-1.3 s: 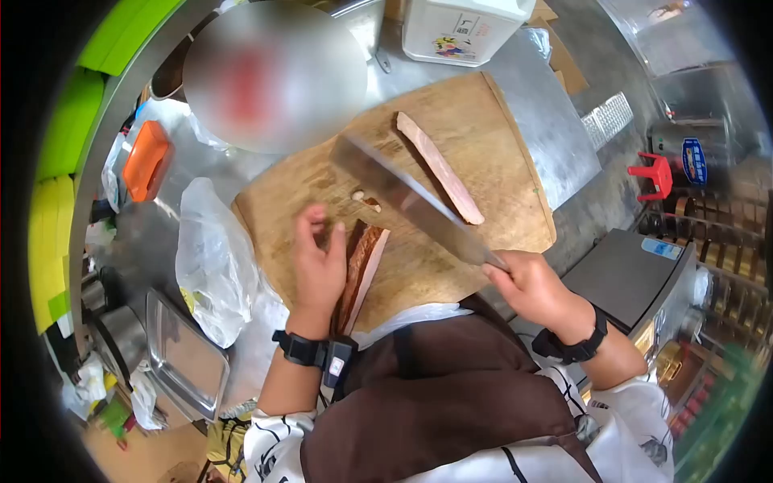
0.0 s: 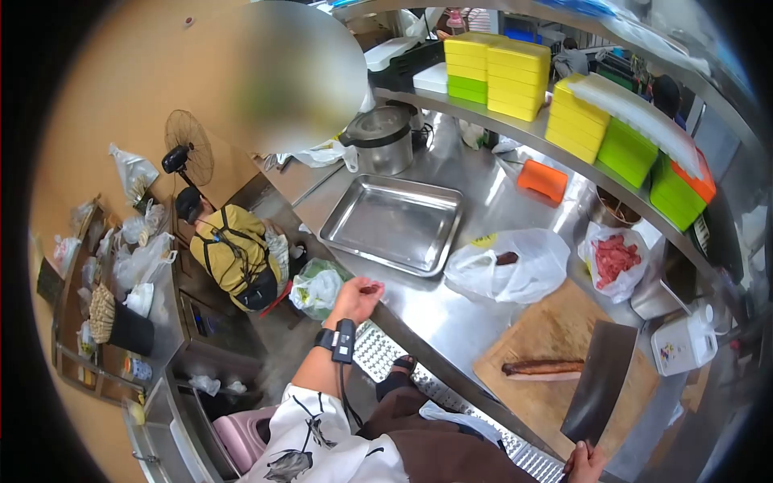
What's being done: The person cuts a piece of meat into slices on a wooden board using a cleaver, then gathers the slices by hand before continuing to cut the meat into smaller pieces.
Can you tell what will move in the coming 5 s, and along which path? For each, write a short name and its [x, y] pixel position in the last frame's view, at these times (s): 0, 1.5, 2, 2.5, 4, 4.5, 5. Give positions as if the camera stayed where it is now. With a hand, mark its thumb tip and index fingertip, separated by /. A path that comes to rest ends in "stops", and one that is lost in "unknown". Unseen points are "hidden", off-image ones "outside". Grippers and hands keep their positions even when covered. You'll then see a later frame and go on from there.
steel cleaver: [600, 380] [568, 377] [607, 411] [593, 396] [586, 378] [589, 358] [584, 345]
dark-skinned cured meat strip: [543, 368] [543, 368] [553, 368] hidden [533, 386] [537, 381] [545, 381]
left hand: [364, 275]/[368, 281] [354, 140]/[356, 132] [556, 381]/[572, 361] [571, 387]/[583, 380] [556, 384]/[571, 377] [561, 381]/[574, 374] [568, 379]/[580, 373]
right hand: [584, 439]/[572, 451] [519, 438]/[517, 436] [587, 462]/[586, 464] [594, 455]/[603, 440] [602, 432]/[605, 421] [602, 414]/[603, 407] [591, 402]/[591, 395]

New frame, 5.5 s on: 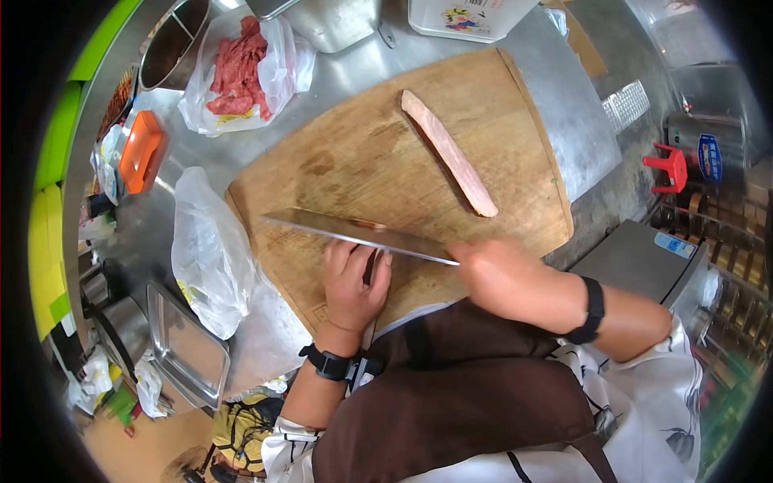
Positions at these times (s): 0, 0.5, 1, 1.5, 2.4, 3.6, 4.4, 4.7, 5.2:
steel cleaver: [360, 234] [415, 268] [382, 252] [397, 253] [383, 247] [406, 268] [381, 252] [397, 254] [359, 242]
dark-skinned cured meat strip: [371, 269] [368, 283] [366, 280] [366, 275] [367, 271] [368, 286] [367, 278] stops
right hand: [467, 270]/[456, 256] [529, 310]/[515, 283] [500, 286]/[488, 265] [513, 283]/[505, 273] [496, 280]/[490, 272] [522, 304]/[511, 284] [497, 285]/[491, 271] [506, 288]/[502, 277] [470, 279]/[464, 268]

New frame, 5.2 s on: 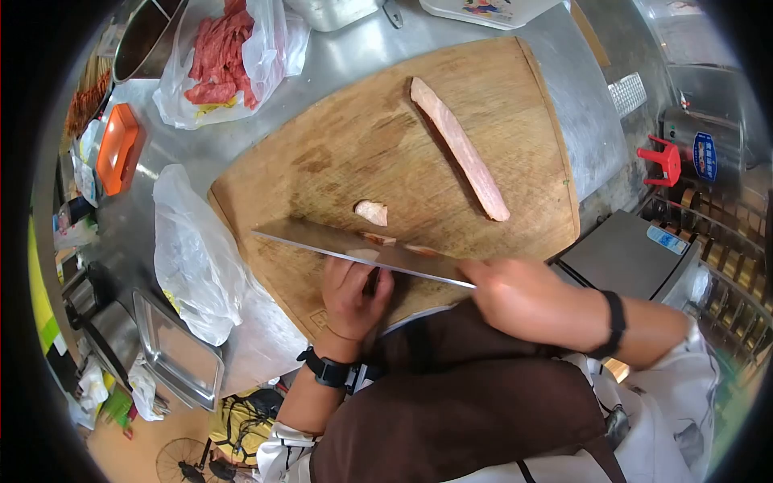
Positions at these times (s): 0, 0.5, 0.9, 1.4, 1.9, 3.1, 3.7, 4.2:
steel cleaver: [362, 251] [407, 251] [413, 283] [378, 267] [392, 267] [406, 279] [381, 269] [341, 258]
dark-skinned cured meat strip: [373, 283] [376, 286] [369, 298] [368, 292] [368, 289] [372, 293] [369, 292] [366, 289]
right hand: [483, 292]/[477, 279] [513, 297]/[508, 284] [535, 323]/[523, 297] [504, 307]/[500, 294] [517, 305]/[514, 294] [521, 318]/[516, 305] [500, 307]/[494, 294] [470, 294]/[464, 282]

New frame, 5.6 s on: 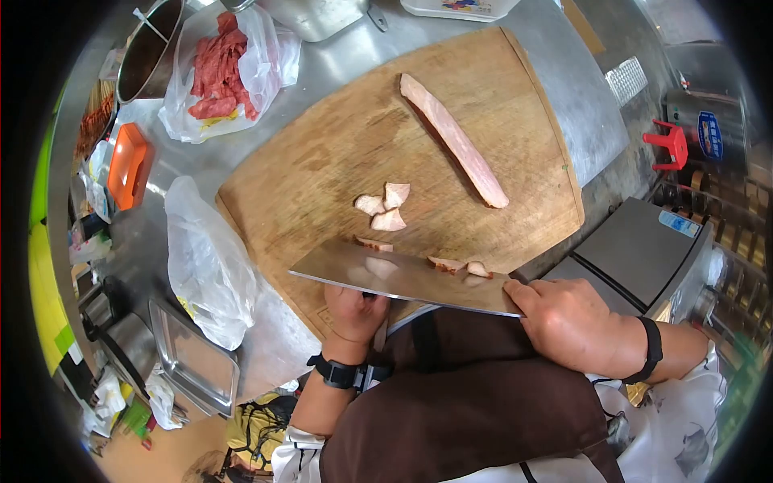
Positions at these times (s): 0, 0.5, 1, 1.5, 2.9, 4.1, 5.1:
steel cleaver: [405, 278] [377, 264] [392, 266] [365, 257] [402, 279] [325, 251] [390, 288]
right hand: [530, 313]/[517, 292] [501, 299]/[496, 289] [513, 301]/[510, 294] [479, 289]/[469, 274] [523, 315]/[515, 297] [437, 279]/[421, 261] [509, 322]/[506, 312]

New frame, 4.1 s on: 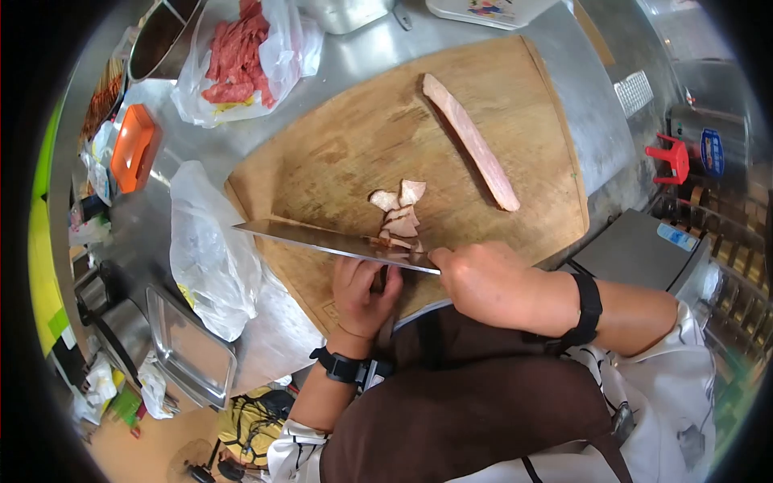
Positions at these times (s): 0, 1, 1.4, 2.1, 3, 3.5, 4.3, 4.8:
steel cleaver: [338, 244] [405, 284] [411, 281] [384, 264] [408, 259] [412, 285] [477, 211] [425, 202]
dark-skinned cured meat strip: [380, 280] [383, 300] [380, 298] [376, 288] [387, 294] [379, 300] [398, 328] [398, 328]
bunch of thin meat slices: [400, 208] [400, 208] [400, 208] [400, 208] [400, 208] [400, 208] [422, 210] [405, 225]
left hand: [389, 267]/[385, 257] [394, 279]/[388, 268] [400, 281]/[392, 264] [390, 273]/[386, 262] [396, 279]/[389, 268] [396, 283]/[391, 267] [420, 244]/[424, 227] [339, 238]/[435, 215]
right hand: [449, 277]/[433, 259] [518, 322]/[516, 312] [525, 322]/[512, 299] [502, 303]/[495, 292] [506, 299]/[504, 295] [524, 324]/[520, 314] [563, 303]/[558, 288] [505, 293]/[511, 293]

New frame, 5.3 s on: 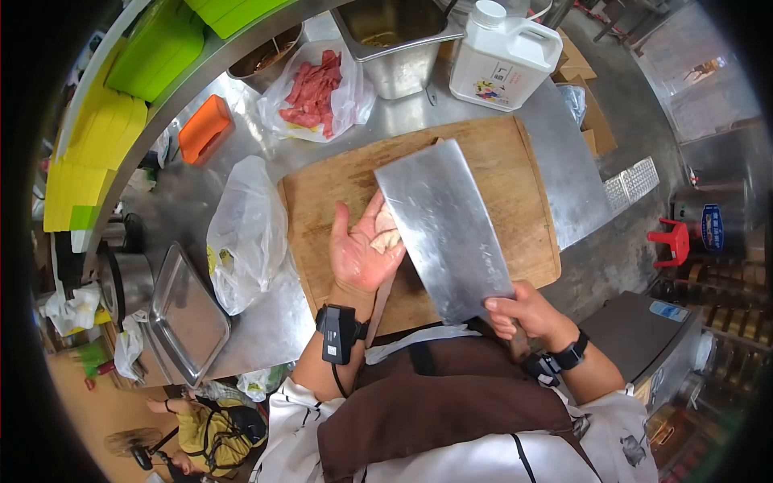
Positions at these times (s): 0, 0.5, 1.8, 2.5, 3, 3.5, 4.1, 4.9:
steel cleaver: [444, 229] [496, 256] [422, 254] [421, 238] [408, 254] [388, 265] [382, 262] [378, 257]
dark-skinned cured meat strip: [382, 302] [382, 302] [374, 281] [361, 282] [368, 264] [370, 286] [369, 282] [369, 275]
bunch of thin meat slices: [386, 229] [405, 201] stops
left hand: [337, 201]/[393, 182] [336, 179]/[349, 157] [382, 273]/[375, 255] [361, 271]/[358, 246] [381, 281]/[374, 261] [378, 282]/[374, 263] [376, 280]/[374, 259] [378, 275]/[377, 259]
right hand: [488, 303]/[496, 308] [525, 328]/[528, 343] [478, 298]/[479, 292] [483, 286]/[484, 277] [477, 299]/[471, 286] [480, 295]/[470, 284] [475, 286]/[461, 271] [465, 284]/[452, 269]

